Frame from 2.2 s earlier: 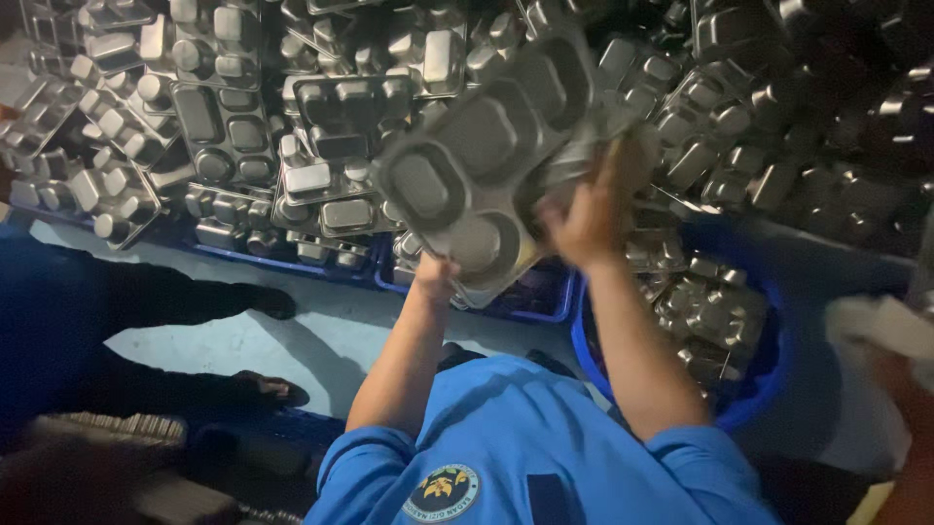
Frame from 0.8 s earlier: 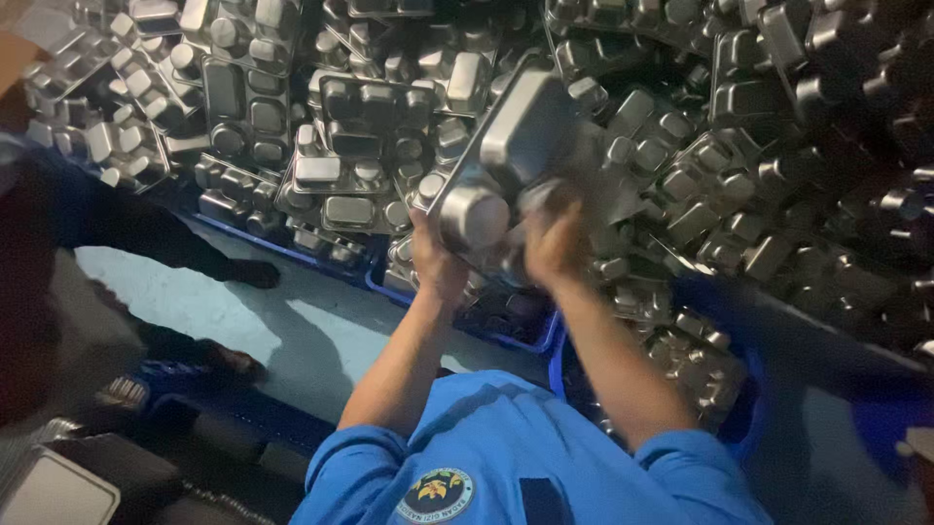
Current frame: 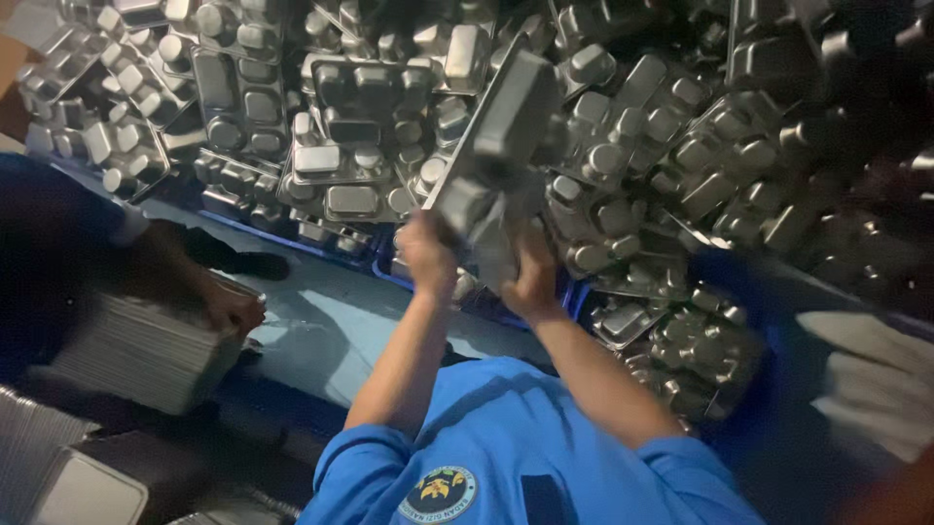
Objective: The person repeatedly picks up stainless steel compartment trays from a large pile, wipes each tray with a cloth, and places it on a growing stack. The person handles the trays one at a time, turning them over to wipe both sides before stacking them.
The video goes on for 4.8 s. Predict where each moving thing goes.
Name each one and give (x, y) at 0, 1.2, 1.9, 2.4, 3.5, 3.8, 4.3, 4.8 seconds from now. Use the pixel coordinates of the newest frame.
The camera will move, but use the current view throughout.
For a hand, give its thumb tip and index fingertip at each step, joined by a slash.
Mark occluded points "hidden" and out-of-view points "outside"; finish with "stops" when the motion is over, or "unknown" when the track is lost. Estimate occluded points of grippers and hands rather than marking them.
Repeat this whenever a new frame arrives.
steel compartment tray: (493, 153) (495, 144) (545, 162) (529, 183) (108, 331) outside outside outside
gray wiping cloth: (499, 241) (492, 271) (619, 246) (632, 162) (299, 318) (161, 319) outside (223, 335)
left hand: (415, 208)/(445, 236) (409, 201)/(442, 198) (446, 227)/(409, 198) (440, 269)/(454, 225) (157, 448)/(147, 421) (90, 470)/(95, 445) outside/(49, 505) (231, 351)/(233, 328)
right hand: (515, 248)/(520, 215) (528, 281)/(515, 247) (591, 238)/(606, 228) (598, 201)/(641, 161) (282, 302)/(286, 288) (117, 344)/(121, 326) outside (314, 328)/(280, 314)

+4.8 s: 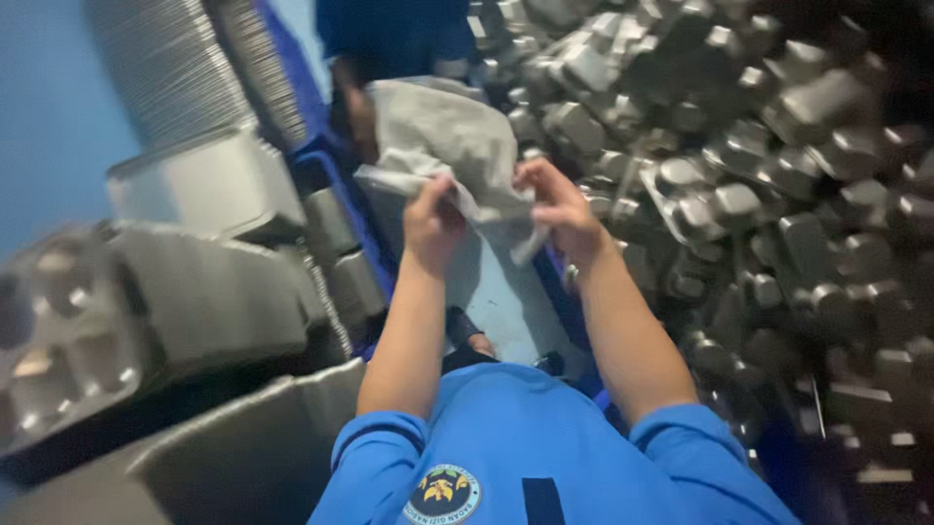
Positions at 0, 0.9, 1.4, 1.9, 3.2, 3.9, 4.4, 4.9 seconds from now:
gray wiping cloth: (450, 153) (707, 275) (707, 293) (708, 301) (694, 331) (803, 341) (863, 225) (743, 186)
left hand: (440, 172)/(448, 150) (675, 298)/(684, 284) (680, 307)/(663, 290) (701, 315)/(706, 297) (669, 296)/(660, 276) (789, 274)/(781, 251) (853, 172)/(845, 134) (802, 89)/(810, 81)
right hand: (537, 215)/(520, 176) (741, 302)/(737, 288) (728, 301)/(728, 293) (725, 321)/(724, 319) (698, 345)/(709, 328) (845, 362)/(831, 344) (883, 246)/(888, 235) (766, 198)/(753, 188)

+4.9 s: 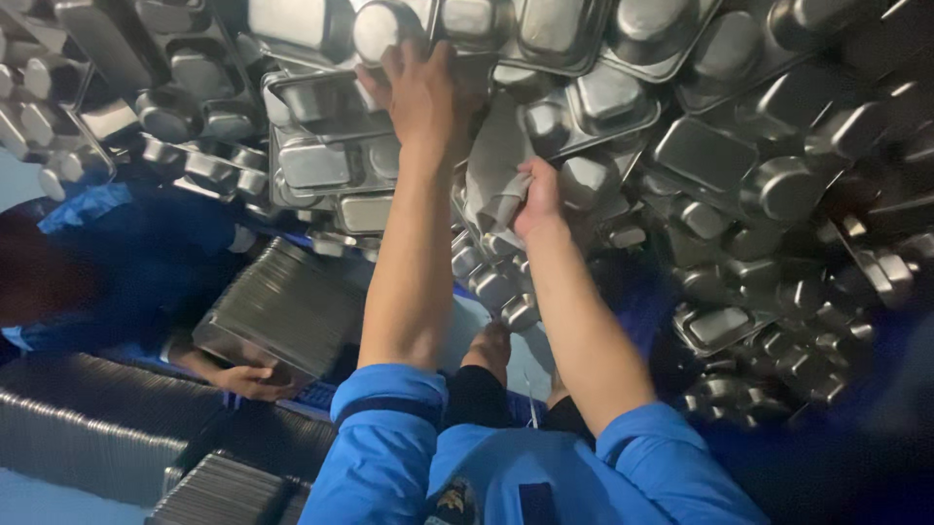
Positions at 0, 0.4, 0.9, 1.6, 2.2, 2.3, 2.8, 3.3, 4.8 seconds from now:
gray wiping cloth: (499, 168) (568, 208) (712, 370) (821, 312) (604, 315) (582, 305) (734, 233) (777, 173) (843, 183)
steel compartment tray: (358, 102) (452, 179) (594, 241) (644, 307) (614, 156) (603, 118) (642, 152) (646, 168) (629, 115)
left hand: (441, 73)/(443, 57) (508, 275)/(526, 261) (662, 386)/(640, 238) (652, 438)/(721, 360) (609, 287)/(638, 229) (606, 267)/(626, 200) (631, 330)/(658, 250) (678, 409)/(729, 248) (574, 326)/(621, 218)
right hand: (525, 163)/(509, 160) (582, 187)/(535, 173) (745, 462)/(734, 313) (813, 260)/(801, 258) (713, 238)/(704, 221) (702, 246)/(693, 228) (761, 237)/(777, 191) (882, 136)/(895, 55) (851, 210)/(842, 161)

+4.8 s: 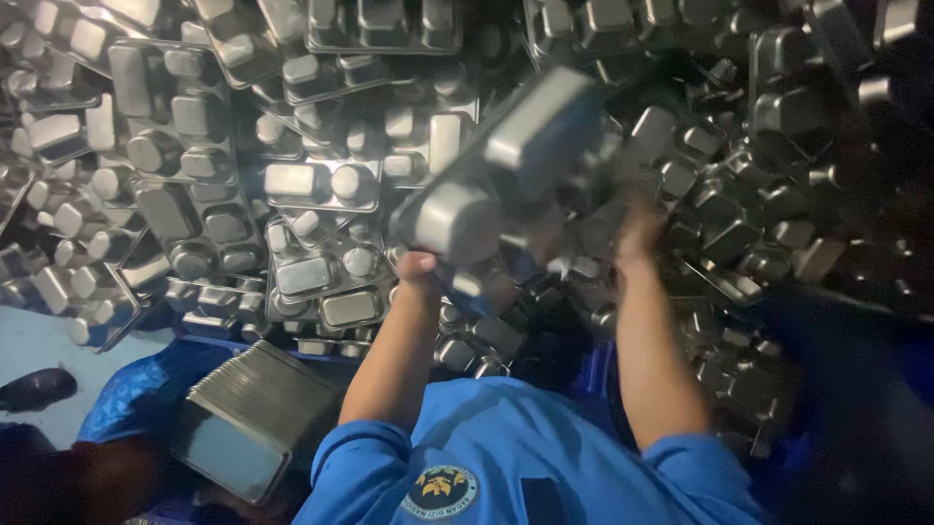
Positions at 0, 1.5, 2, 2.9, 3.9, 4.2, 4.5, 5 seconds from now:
gray wiping cloth: (620, 182) (690, 192) (633, 198) (532, 260) (670, 334) (573, 391) outside outside
steel compartment tray: (504, 182) (585, 183) (561, 219) (561, 168) (603, 233) (670, 299) (723, 448) outside
left hand: (437, 259)/(457, 192) (492, 242)/(497, 194) (497, 260)/(514, 203) (512, 235)/(500, 185) (512, 239)/(536, 220) (562, 287)/(588, 281) (621, 401)/(640, 396) outside
right hand: (630, 196)/(616, 171) (594, 216)/(638, 202) (654, 168)/(653, 157) (502, 323)/(509, 284) (684, 346)/(690, 331) (628, 389)/(629, 379) outside outside

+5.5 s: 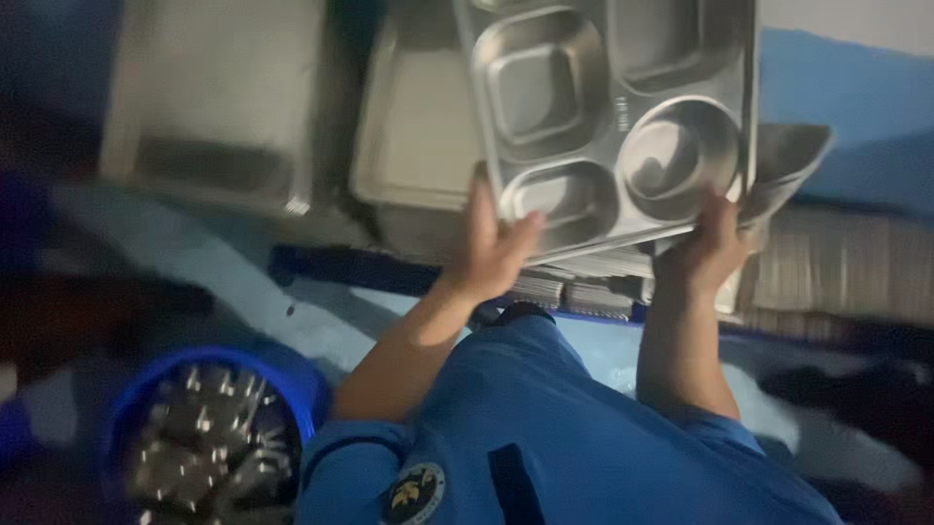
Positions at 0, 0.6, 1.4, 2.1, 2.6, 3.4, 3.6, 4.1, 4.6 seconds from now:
gray wiping cloth: (781, 168) (848, 296) (279, 243) (316, 381) (330, 378) (300, 379) (283, 383) (271, 382) (259, 351)
steel compartment tray: (613, 95) (646, 212) hidden hidden hidden hidden hidden hidden hidden
steel compartment tray: outside outside outside outside outside (267, 475) (246, 483) (239, 490) (208, 490)
left hand: (530, 218)/(517, 182) (564, 270)/(570, 204) (283, 269)/(253, 266) (308, 358)/(308, 364) (343, 408)/(353, 445) (402, 414)/(427, 417) (386, 392)/(405, 394) (383, 371)/(414, 397) (385, 381)/(424, 390)
right hand: (717, 192)/(737, 160) (786, 293)/(850, 294) (310, 224)/(294, 227) (299, 347)/(307, 356) (308, 379)/(328, 389) (285, 403)/(293, 398) (272, 402)/(276, 400) (253, 407)/(267, 409) (244, 373)/(256, 376)

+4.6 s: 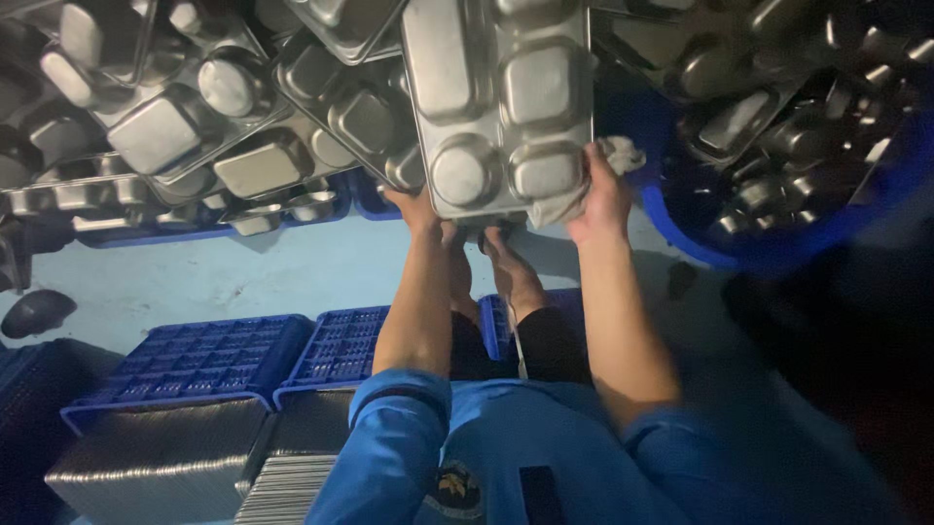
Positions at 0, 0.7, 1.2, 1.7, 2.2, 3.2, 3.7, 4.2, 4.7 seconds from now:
gray wiping cloth: (587, 182) (591, 265) (554, 255) (588, 180) (628, 181) (719, 243) (655, 266) (604, 231) (525, 66)
steel compartment tray: (499, 95) (591, 175) (587, 169) (604, 170) (627, 172) (889, 195) (760, 243) (861, 448) (482, 437)
steel compartment tray: hidden hidden hidden hidden (550, 203) (567, 194) (562, 164) hidden hidden
left hand: (435, 174)/(390, 176) (431, 174)/(390, 172) (515, 167)/(527, 166) (526, 179)/(539, 175) (530, 207)/(537, 200) (549, 181)/(552, 172) (555, 165)/(549, 153) (571, 208)/(577, 105) (418, 155)/(464, 5)
right hand: (594, 149)/(581, 141) (630, 244)/(615, 229) (583, 224)/(577, 217) (551, 180)/(559, 119) (595, 189)/(585, 136) (694, 249)/(718, 164) (628, 258)/(650, 208) (569, 224)/(630, 139) (505, 194)/(460, 101)

